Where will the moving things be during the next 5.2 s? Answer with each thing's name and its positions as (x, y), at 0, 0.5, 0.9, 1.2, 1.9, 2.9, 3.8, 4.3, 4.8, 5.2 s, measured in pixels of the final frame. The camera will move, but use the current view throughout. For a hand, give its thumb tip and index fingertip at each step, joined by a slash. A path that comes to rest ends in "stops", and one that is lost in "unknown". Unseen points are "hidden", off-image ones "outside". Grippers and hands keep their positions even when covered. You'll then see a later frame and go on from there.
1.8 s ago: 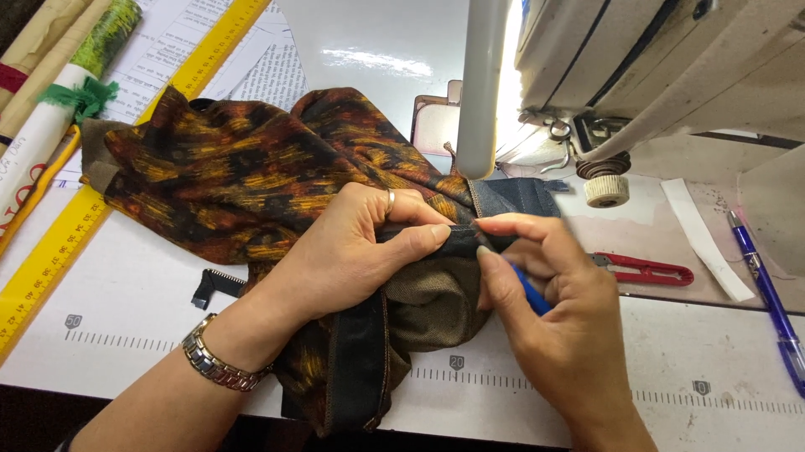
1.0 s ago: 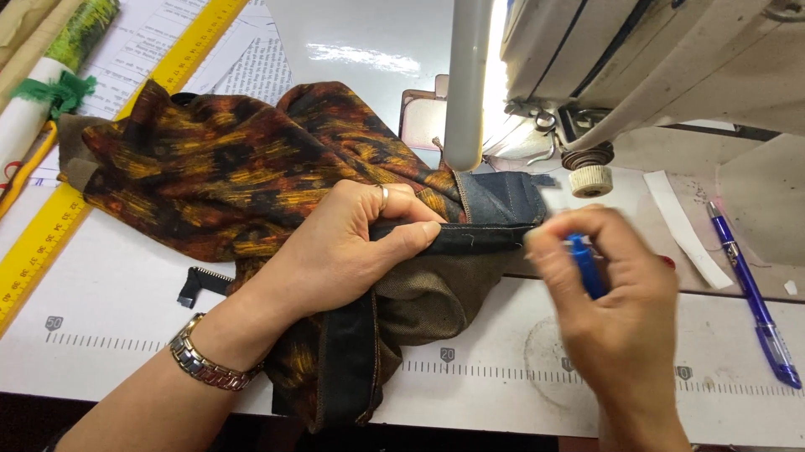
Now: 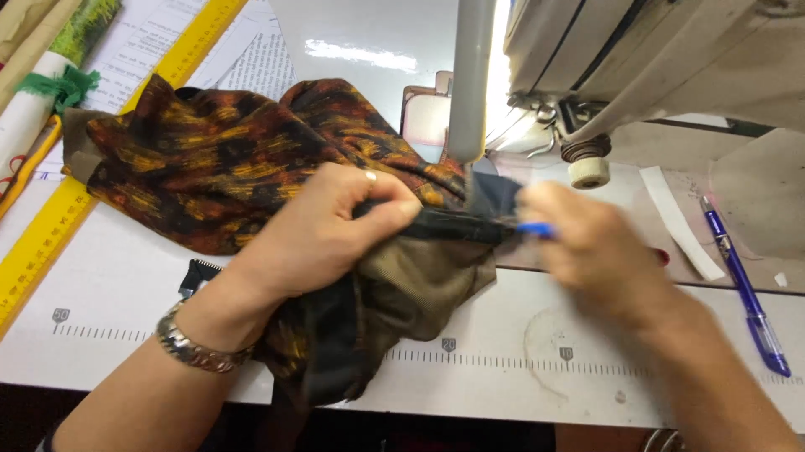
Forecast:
blue-handled seam ripper: (533, 230) (537, 243) (509, 242) (507, 250) (496, 256) (496, 257) (486, 254) stops
left hand: (417, 205)/(410, 236) (448, 242)/(443, 234) (418, 192)/(434, 195) (423, 184)/(430, 192) (413, 176)/(418, 202) (412, 177)/(421, 205) (414, 183)/(433, 204) (419, 184)/(439, 207) (425, 186)/(444, 211) (430, 191)/(444, 203)
right hand: (548, 239)/(524, 217) (500, 236)/(495, 216) (473, 211)/(450, 194) (477, 216)/(456, 193) (463, 225)/(451, 211) (462, 225)/(452, 213) (451, 227)/(456, 202) (455, 223)/(452, 187) (459, 220)/(457, 193) (454, 222)/(451, 186)

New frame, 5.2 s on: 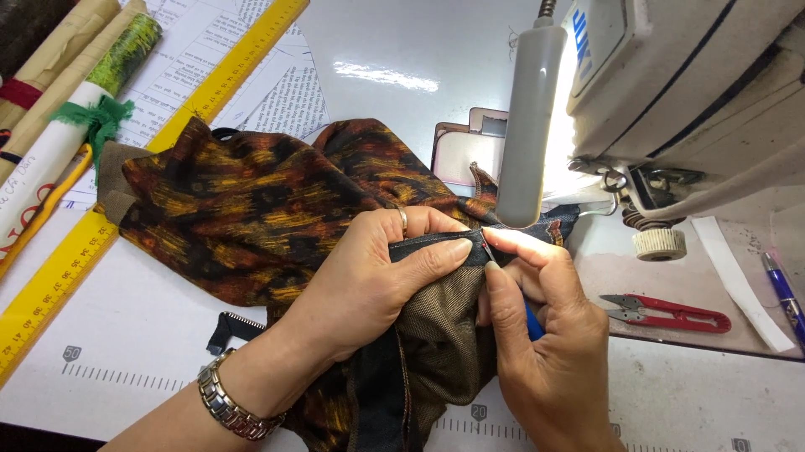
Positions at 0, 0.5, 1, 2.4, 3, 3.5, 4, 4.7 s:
orange and black patterned garment with dark trim: (322, 236) (321, 238) (322, 238) (325, 240) (336, 244) (344, 255) (338, 264) (337, 268)
blue-handled seam ripper: (530, 318) (526, 326) (528, 328) (510, 255) (509, 252) (625, 299) (583, 317) (519, 339)
left hand: (467, 243)/(480, 254) (465, 241)/(465, 257) (462, 244)/(465, 257) (478, 255)/(485, 261) (488, 269)/(480, 281) (495, 300)/(493, 308) (496, 301)/(489, 310) (482, 290)/(478, 319)
right hand: (492, 276)/(488, 236) (489, 287)/(477, 247) (491, 291)/(475, 248) (515, 270)/(501, 230) (521, 257)/(489, 246) (575, 280)/(572, 251) (509, 298)/(503, 289) (505, 312)/(503, 299)

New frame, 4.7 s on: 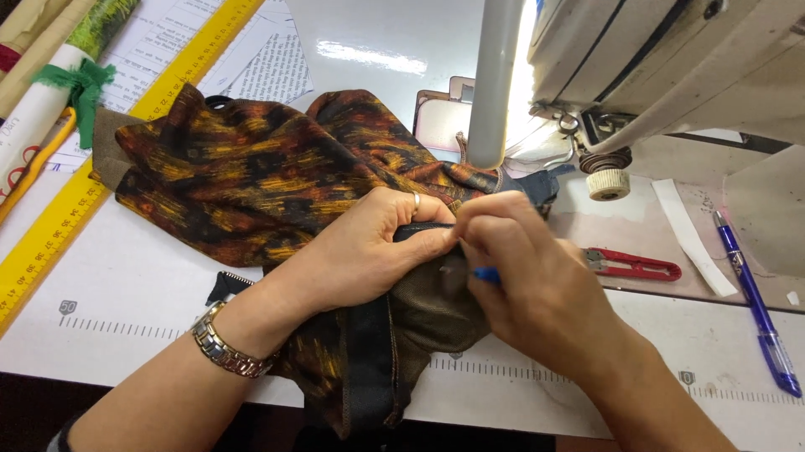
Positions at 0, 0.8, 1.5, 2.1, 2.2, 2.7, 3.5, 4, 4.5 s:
orange and black patterned garment with dark trim: (320, 213) (310, 198) (309, 194) stops
blue-handled seam ripper: (485, 274) (545, 268) (515, 267) (509, 271) (509, 270) (505, 264) stops
left hand: (453, 232)/(451, 260) (459, 213)/(444, 215) (452, 204)/(453, 215) (435, 195)/(445, 207) (436, 196)/(446, 207) (443, 193)/(453, 204) (437, 185)/(449, 195) stops
right hand: (474, 252)/(472, 238) (504, 232)/(480, 195) (478, 228)/(461, 195) (475, 233)/(461, 201) (474, 234)/(462, 202) (466, 229)/(458, 198) stops

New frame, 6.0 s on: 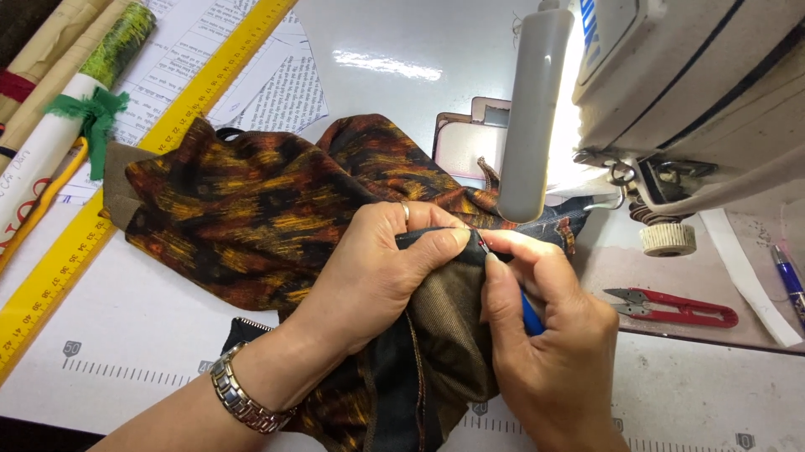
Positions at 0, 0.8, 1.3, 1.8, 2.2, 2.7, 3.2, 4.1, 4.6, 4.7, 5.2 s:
orange and black patterned garment with dark trim: (324, 232) (325, 232) (325, 232) (327, 234) (327, 234) (326, 233) (325, 234) (327, 238) (328, 246) stops
blue-handled seam ripper: (528, 311) (530, 318) (525, 316) (532, 320) (532, 323) (532, 322) (528, 320) (567, 260) (577, 287) (573, 288) (585, 288)
left hand: (465, 234)/(476, 254) (466, 227)/(477, 246) (465, 230)/(476, 252) (468, 232)/(479, 250) (467, 232)/(479, 246) (466, 234)/(479, 245) (468, 232)/(474, 253) (476, 253)/(466, 270) (484, 262)/(483, 267) (484, 264)/(484, 265) (492, 273)/(483, 285)
right hand: (495, 267)/(485, 240) (491, 273)/(484, 233) (487, 274)/(484, 235) (496, 274)/(487, 235) (490, 276)/(487, 233) (490, 275)/(484, 235) (488, 275)/(484, 237) (584, 265)/(548, 246) (505, 276)/(514, 242) (501, 275)/(511, 243) (534, 258)/(537, 275)

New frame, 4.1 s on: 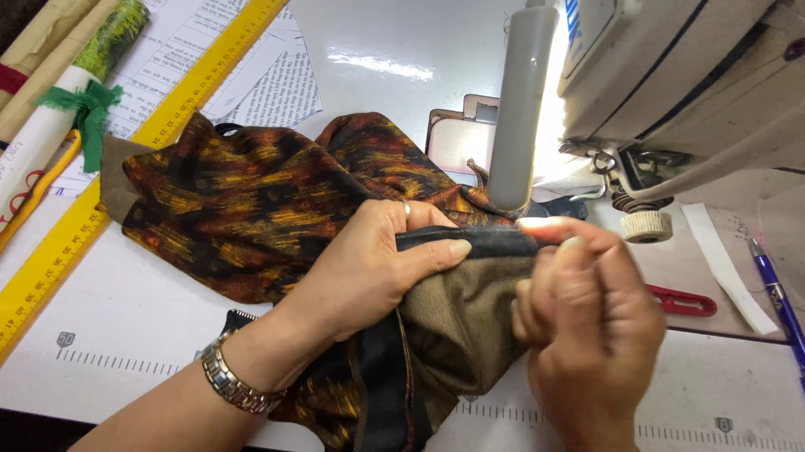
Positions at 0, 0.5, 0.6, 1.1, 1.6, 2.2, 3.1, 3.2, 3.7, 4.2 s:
orange and black patterned garment with dark trim: (322, 230) (323, 238) (323, 240) (320, 239) (321, 238) (321, 241) (310, 245) (313, 240) stops
blue-handled seam ripper: (553, 249) (564, 277) (559, 277) (571, 277) (547, 276) (581, 282) (584, 346) (579, 355) (565, 352) (564, 351)
left hand: (467, 245)/(457, 262) (475, 252)/(474, 259) (475, 254)/(475, 256) (482, 262)/(474, 275) (474, 253)/(466, 270) (480, 270)/(469, 291) (459, 275)/(461, 302) (460, 282)/(456, 306) (458, 288)/(449, 315) (457, 286)/(448, 318)
right hand: (569, 253)/(536, 236) (495, 267)/(504, 234) (491, 265)/(501, 234) (522, 249)/(526, 265) (494, 253)/(508, 263) (546, 253)/(549, 265) (532, 310)/(509, 264) (527, 315)/(510, 270) (512, 320)/(509, 275) (512, 322)/(509, 277)

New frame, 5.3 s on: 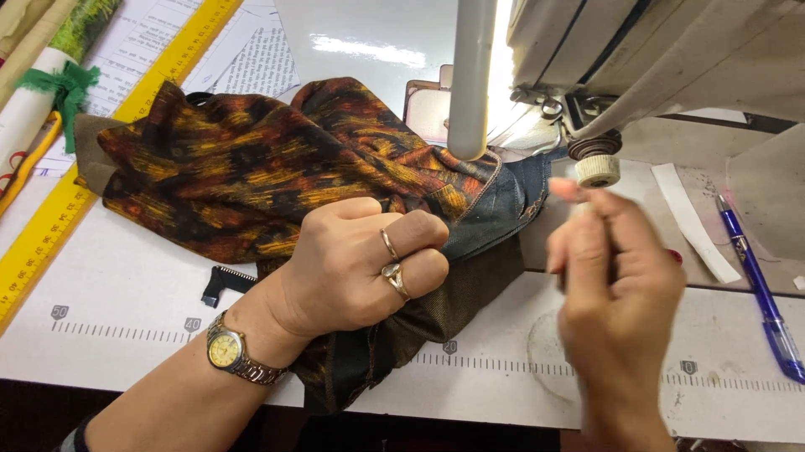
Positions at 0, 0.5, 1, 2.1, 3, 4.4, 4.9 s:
blue-handled seam ripper: hidden (562, 249) (609, 248) (593, 266) (563, 207) (534, 269) (533, 269)
left hand: (427, 227)/(416, 271) (440, 241)/(421, 280) (438, 245)/(423, 285) (446, 254)/(418, 279) (453, 206)/(467, 228) (448, 197)/(460, 225) (449, 197)/(461, 223)
right hand: (579, 218)/(552, 191) (489, 250)/(492, 241) (547, 227)/(544, 236) (527, 263)/(527, 222) (570, 221)/(539, 179) (494, 228)/(489, 222) (492, 234)/(486, 225)

